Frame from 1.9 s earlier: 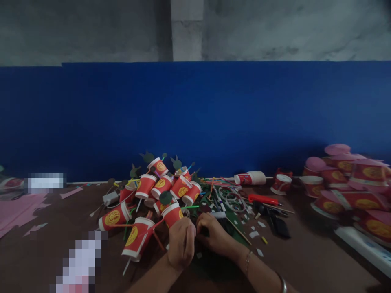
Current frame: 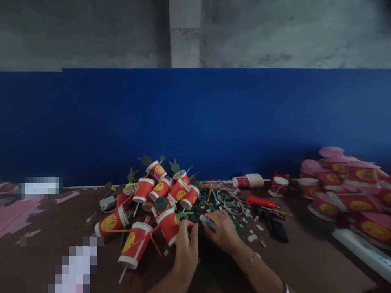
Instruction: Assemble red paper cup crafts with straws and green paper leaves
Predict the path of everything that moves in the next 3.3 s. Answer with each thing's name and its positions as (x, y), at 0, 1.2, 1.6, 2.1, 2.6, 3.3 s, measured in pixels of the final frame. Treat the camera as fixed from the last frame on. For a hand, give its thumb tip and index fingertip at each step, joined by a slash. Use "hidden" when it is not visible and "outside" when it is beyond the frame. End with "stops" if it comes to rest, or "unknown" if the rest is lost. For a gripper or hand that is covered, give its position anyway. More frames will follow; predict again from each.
left hand: (195, 224)/(196, 230) (209, 243)/(213, 246) (205, 244)/(210, 246) (204, 242)/(207, 246) (199, 230)/(201, 233) (200, 226)/(200, 214)
right hand: (205, 222)/(203, 221) (223, 210)/(216, 205) (203, 214)/(198, 215) (229, 203)/(227, 204) (215, 201)/(215, 204) (205, 218)/(200, 219)

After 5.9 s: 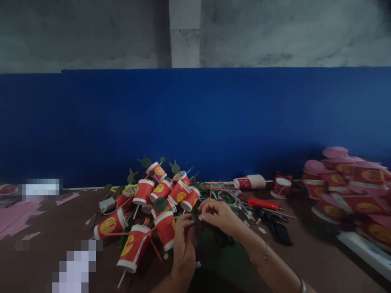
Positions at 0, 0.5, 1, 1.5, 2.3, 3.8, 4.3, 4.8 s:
right hand: (202, 217)/(204, 220) (200, 226)/(201, 227) (201, 225)/(201, 226) (203, 227)/(200, 224) (202, 221)/(194, 217) (201, 223)/(198, 229) (201, 224)/(197, 230) (204, 223)/(200, 228)

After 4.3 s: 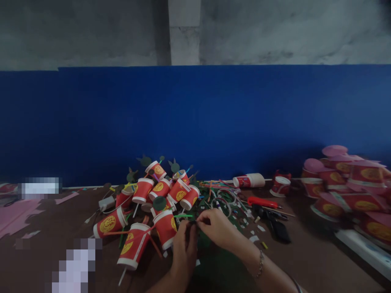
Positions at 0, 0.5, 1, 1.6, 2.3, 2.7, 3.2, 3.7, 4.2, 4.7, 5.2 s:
red paper cup craft with straws and a green paper top: (166, 228) (166, 228) (166, 228) (166, 228) (166, 228) (166, 228) (168, 244) (181, 239) (199, 232) stops
small dark green paper leaf: (194, 224) (194, 224) (192, 226) (192, 225) (194, 229) (200, 253) (198, 260) (180, 200) hidden hidden hidden
left hand: (194, 224)/(197, 231) (195, 225)/(197, 233) (195, 225)/(196, 233) (194, 224)/(196, 230) (198, 227)/(200, 234) (205, 251)/(209, 252) (198, 250)/(205, 258) (182, 200)/(183, 203) (179, 191)/(177, 193) (180, 191)/(178, 193) (183, 192)/(176, 190)
right hand: (200, 222)/(196, 228) (203, 221)/(199, 226) (224, 216)/(218, 215) (217, 229)/(212, 226) (214, 222)/(215, 223) (184, 213)/(177, 204) (171, 228)/(169, 223) unknown

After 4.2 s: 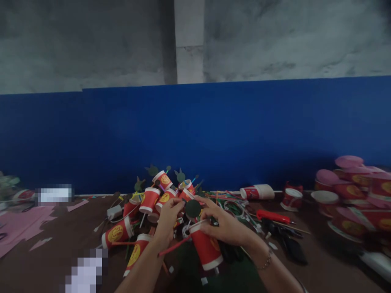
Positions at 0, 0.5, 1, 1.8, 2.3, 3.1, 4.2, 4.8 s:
red paper cup craft with straws and a green paper top: (206, 245) (204, 244) (204, 244) (200, 238) (191, 233) (200, 233) stops
left hand: (185, 202)/(183, 203) (186, 201)/(184, 203) (189, 203)/(182, 201) (187, 203)/(185, 202) (184, 206)/(180, 198) (178, 204)/(176, 197) (205, 227)/(208, 205) (202, 217)/(201, 202)
right hand: (204, 229)/(204, 228) (203, 228)/(204, 228) (202, 229)/(203, 230) (197, 231)/(197, 232) (189, 231)/(185, 226) (214, 212)/(208, 209) (212, 210)/(207, 211) (209, 212)/(209, 216)

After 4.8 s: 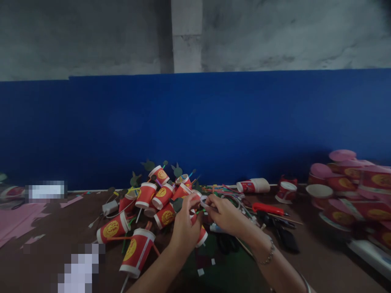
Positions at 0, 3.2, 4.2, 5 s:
left hand: (199, 212)/(198, 196) (196, 204)/(193, 202) (201, 210)/(200, 206) (201, 210)/(207, 202)
right hand: (206, 206)/(206, 210) (200, 253)/(204, 254) (205, 206)/(200, 202) (206, 199)/(203, 195)

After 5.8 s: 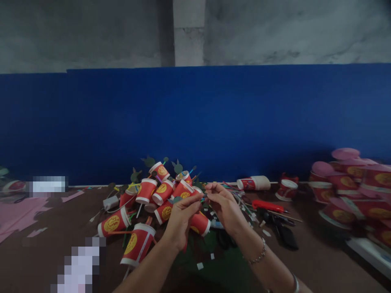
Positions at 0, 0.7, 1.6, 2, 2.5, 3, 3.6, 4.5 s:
left hand: (202, 204)/(201, 195) (201, 202)/(199, 196) (197, 200)/(196, 191) (202, 204)/(202, 196) (202, 204)/(203, 197) (204, 205)/(204, 196) (202, 206)/(203, 197) (198, 203)/(198, 206)
right hand: (207, 195)/(207, 189) (206, 196)/(205, 190) (208, 200)/(205, 190) (205, 199)/(203, 190) (206, 200)/(203, 191) (205, 198)/(203, 190) (210, 203)/(206, 191) (199, 205)/(200, 193)

